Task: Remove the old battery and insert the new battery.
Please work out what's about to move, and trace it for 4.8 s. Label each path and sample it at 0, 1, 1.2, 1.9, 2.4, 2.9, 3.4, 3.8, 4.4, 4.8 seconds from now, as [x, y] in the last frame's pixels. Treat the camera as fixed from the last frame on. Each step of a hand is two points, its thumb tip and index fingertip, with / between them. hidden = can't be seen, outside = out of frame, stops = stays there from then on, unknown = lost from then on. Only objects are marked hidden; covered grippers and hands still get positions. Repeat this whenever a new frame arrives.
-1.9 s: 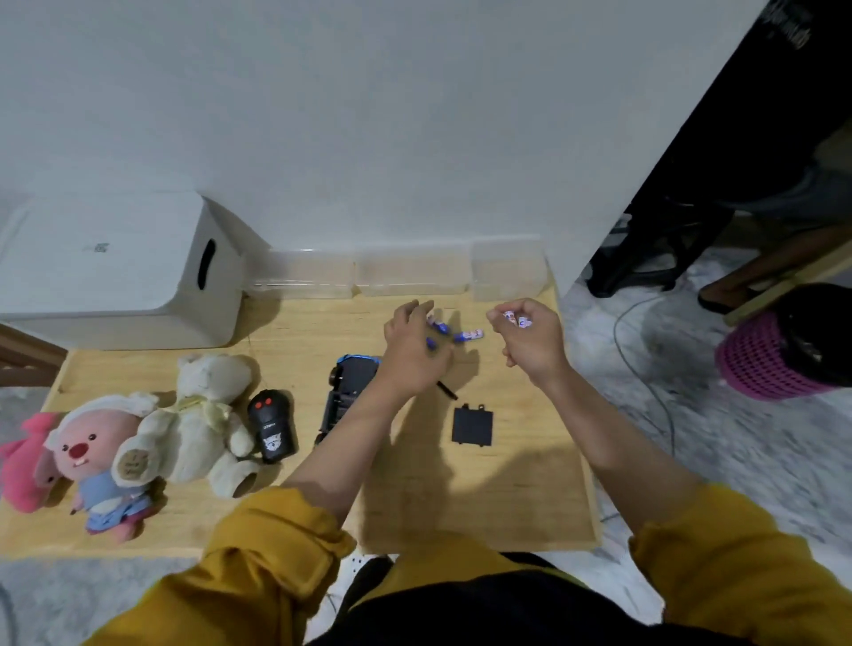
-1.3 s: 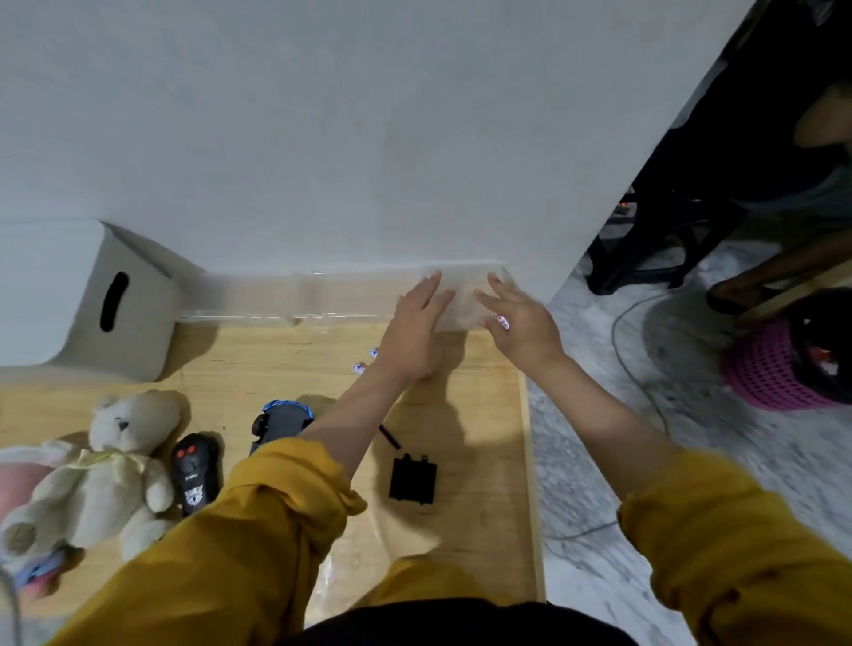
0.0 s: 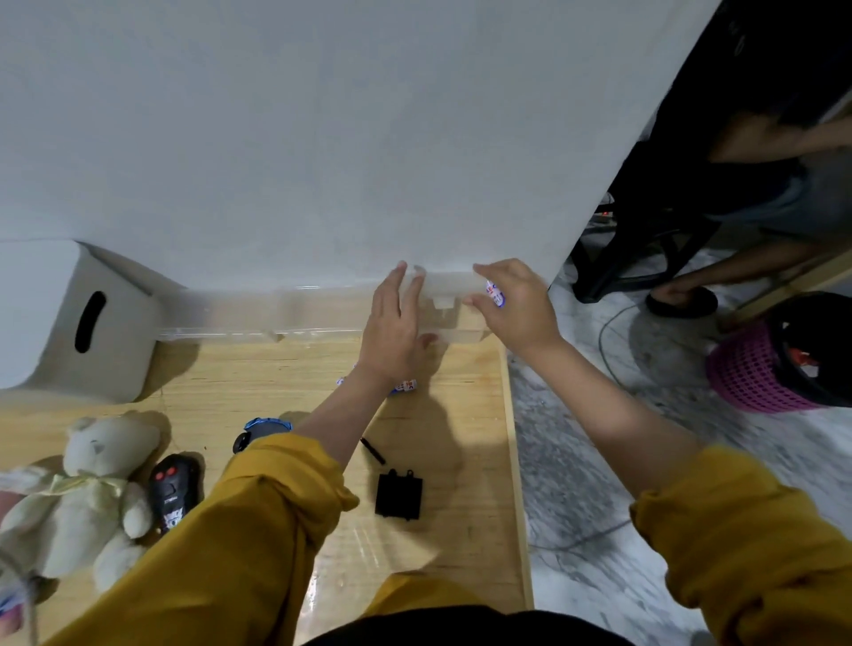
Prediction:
blue and black toy car: [262, 433] [262, 433] [262, 433] [262, 433] [262, 433] [262, 433] [278, 474] [288, 478] [315, 446] [318, 434]
bunch of blue and white batteries: [494, 293] [441, 304] stops
blue and white AA battery: hidden hidden hidden hidden hidden hidden [354, 393] [341, 396] [309, 433] [308, 429]
left hand: [436, 343]/[413, 281] [443, 347]/[407, 253] [443, 344]/[406, 260] [415, 349]/[417, 317] [416, 343]/[421, 307] [349, 417]/[331, 362] [278, 517]/[252, 437] [283, 515]/[255, 445] [312, 490]/[265, 420] [318, 480]/[264, 414]
right hand: [469, 297]/[477, 269] [434, 302]/[442, 298] [472, 282]/[476, 279] [441, 334]/[436, 293] [446, 335]/[438, 298] [381, 399]/[375, 366] [352, 398]/[361, 387] [342, 403]/[359, 400] [302, 439]/[311, 427] [302, 430]/[307, 417]

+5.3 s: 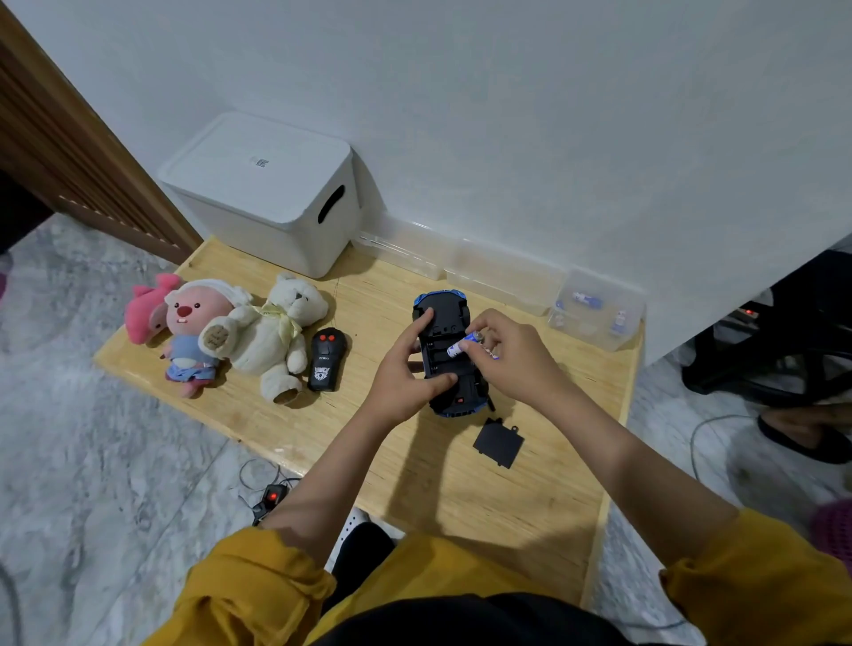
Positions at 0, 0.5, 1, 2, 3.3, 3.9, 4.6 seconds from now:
blue and black toy car: [450, 354] [443, 357] [456, 373] [461, 366] [439, 359] stops
blue and white AA battery: [463, 345] [444, 353] [449, 370] [453, 359] [440, 354] [442, 365] [441, 361]
blue and white AA battery: hidden [488, 332] [462, 349] [484, 353] [490, 354] [454, 342] [445, 344]
left hand: [453, 377]/[432, 310] [444, 380]/[422, 316] [455, 394]/[441, 326] [463, 388]/[449, 320] [419, 351]/[426, 318] [433, 372]/[432, 325] [442, 379]/[426, 323]
right hand: [462, 340]/[467, 335] [461, 323]/[468, 335] [443, 363]/[449, 351] [450, 363]/[451, 353] [455, 359]/[450, 338] [454, 351]/[446, 339] [450, 339]/[454, 336]

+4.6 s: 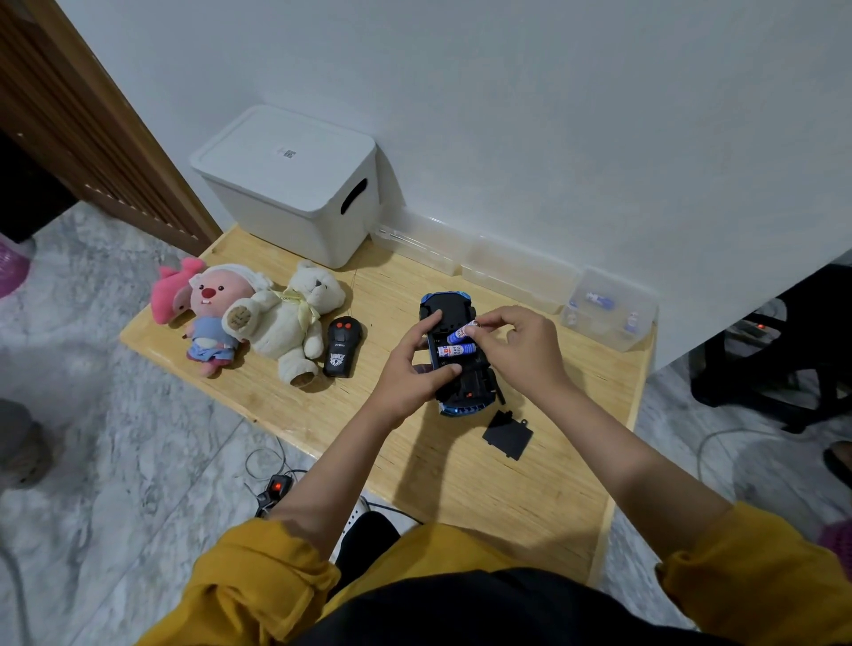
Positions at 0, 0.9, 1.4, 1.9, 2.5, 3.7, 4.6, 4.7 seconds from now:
blue and black toy car: [458, 354] [453, 345] [457, 337] [456, 351] [465, 356] [455, 348] [446, 330] [445, 329]
blue and white AA battery: [457, 350] [450, 341] [456, 334] [456, 347] [462, 351] [454, 342] [446, 327] [447, 326]
blue and white AA battery: [462, 333] [449, 328] [453, 322] [454, 337] [458, 340] [451, 331] [442, 316] [443, 316]
blue and white AA battery: hidden hidden hidden hidden hidden [466, 350] [459, 334] [460, 332]
left hand: [457, 368]/[443, 313] [466, 380]/[435, 307] [462, 374]/[446, 298] [460, 386]/[446, 313] [475, 386]/[455, 317] [467, 377]/[441, 310] [460, 366]/[432, 296] [459, 366]/[432, 295]
right hand: [466, 328]/[471, 326] [465, 324]/[465, 325] [466, 321]/[473, 323] [464, 315]/[468, 324] [463, 328]/[461, 304] [454, 357]/[463, 348] [445, 339]/[476, 311] [444, 336]/[479, 317]

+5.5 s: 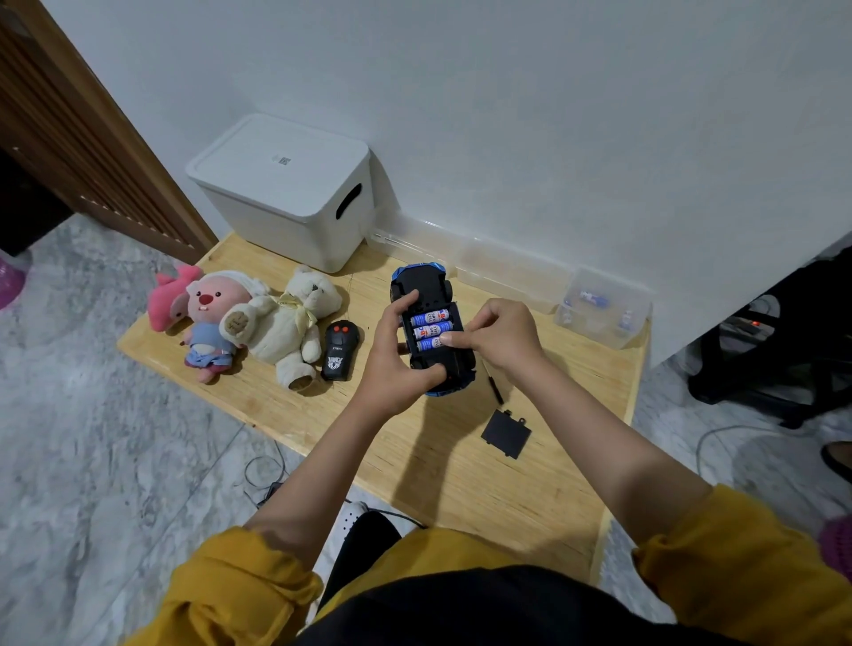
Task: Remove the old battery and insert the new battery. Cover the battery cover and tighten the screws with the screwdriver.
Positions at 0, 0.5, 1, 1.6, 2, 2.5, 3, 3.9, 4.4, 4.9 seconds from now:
blue and black toy car: [433, 329] [427, 361] [431, 384] [437, 390] [457, 380] [455, 373] [452, 369] stops
black battery cover: [506, 433] [506, 433] [508, 430] [509, 400] [459, 371] [457, 367] stops
blue and white AA battery: [433, 329] [427, 361] [431, 383] [437, 388] hidden hidden hidden hidden hidden hidden
blue and white AA battery: [430, 317] [423, 351] [428, 372] [435, 378] hidden hidden hidden hidden hidden hidden
blue and white AA battery: [433, 342] [431, 372] [434, 394] [439, 400] [455, 395] hidden hidden hidden hidden hidden
left hand: [440, 368]/[421, 296] [438, 400]/[418, 331] [440, 418]/[422, 353] [445, 424]/[428, 356] [455, 416]/[449, 344] [453, 408]/[448, 338] [448, 402]/[442, 333] stops
right hand: [440, 338]/[471, 332] [503, 416]/[526, 399] [503, 447]/[525, 429] [516, 405]/[528, 393] [473, 371]/[477, 354] [470, 365]/[474, 347] [474, 356]/[477, 344] [467, 354]/[470, 346] [465, 358]/[468, 350] [470, 351]/[474, 345]

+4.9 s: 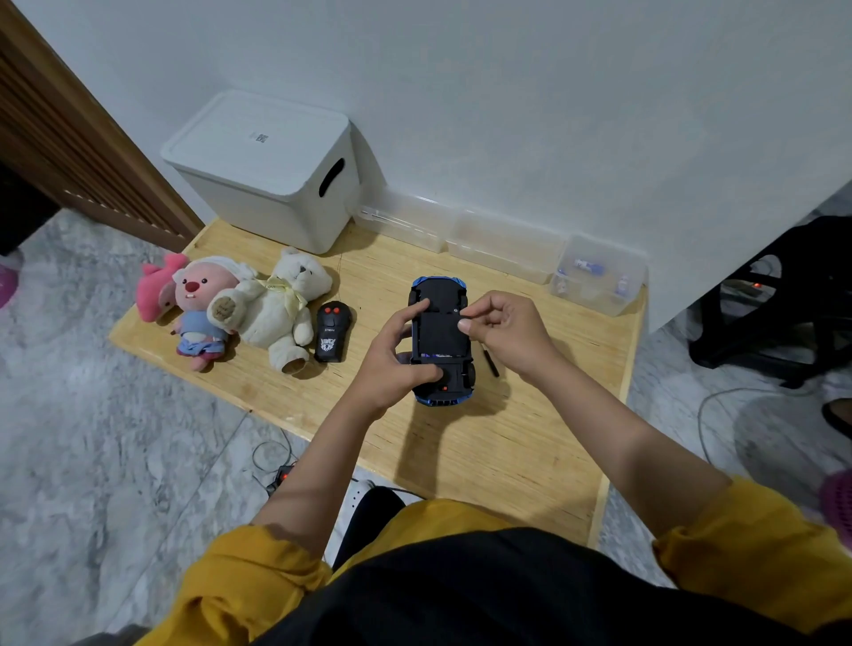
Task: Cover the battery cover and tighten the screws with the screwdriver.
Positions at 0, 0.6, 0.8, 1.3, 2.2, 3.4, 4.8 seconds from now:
blue and black toy car: [441, 341] [441, 338] [441, 339] [427, 364] [440, 363] stops
black battery cover: [442, 336] [440, 336] [443, 338] [428, 362] [443, 359] stops
small black screwdriver: [490, 362] [490, 362] [490, 362] [490, 362] [479, 312] [461, 322] [454, 318]
left hand: [440, 375]/[432, 305] [438, 370]/[431, 303] [432, 341]/[429, 307] [415, 357]/[417, 326] [429, 355]/[431, 321] stops
right hand: [461, 325]/[464, 318] [453, 325]/[456, 317] [454, 330]/[462, 316] [494, 367]/[509, 357] [496, 310]/[494, 307] [482, 312]/[482, 310] [479, 310]/[477, 306]

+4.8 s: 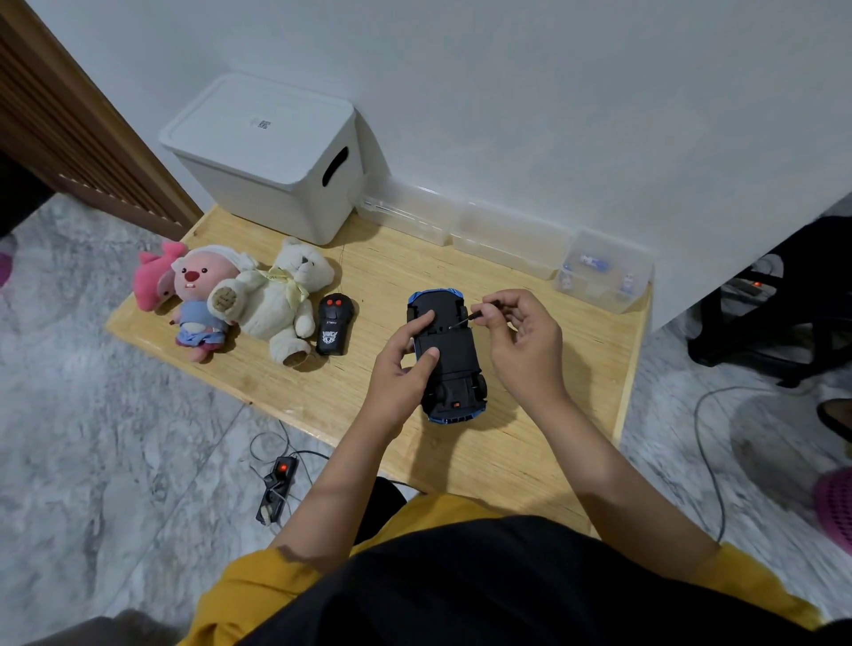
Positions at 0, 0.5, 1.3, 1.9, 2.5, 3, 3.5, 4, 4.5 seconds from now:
small black screwdriver: [473, 316] [471, 318] [462, 314] [460, 305] stops
right hand: [486, 305]/[485, 302] [485, 307]/[485, 304] [467, 316]/[461, 310] [469, 300]/[461, 288] [461, 299]/[459, 291] [462, 294]/[460, 282] [469, 298]/[464, 282] [464, 298]/[459, 281] [463, 297]/[459, 277]

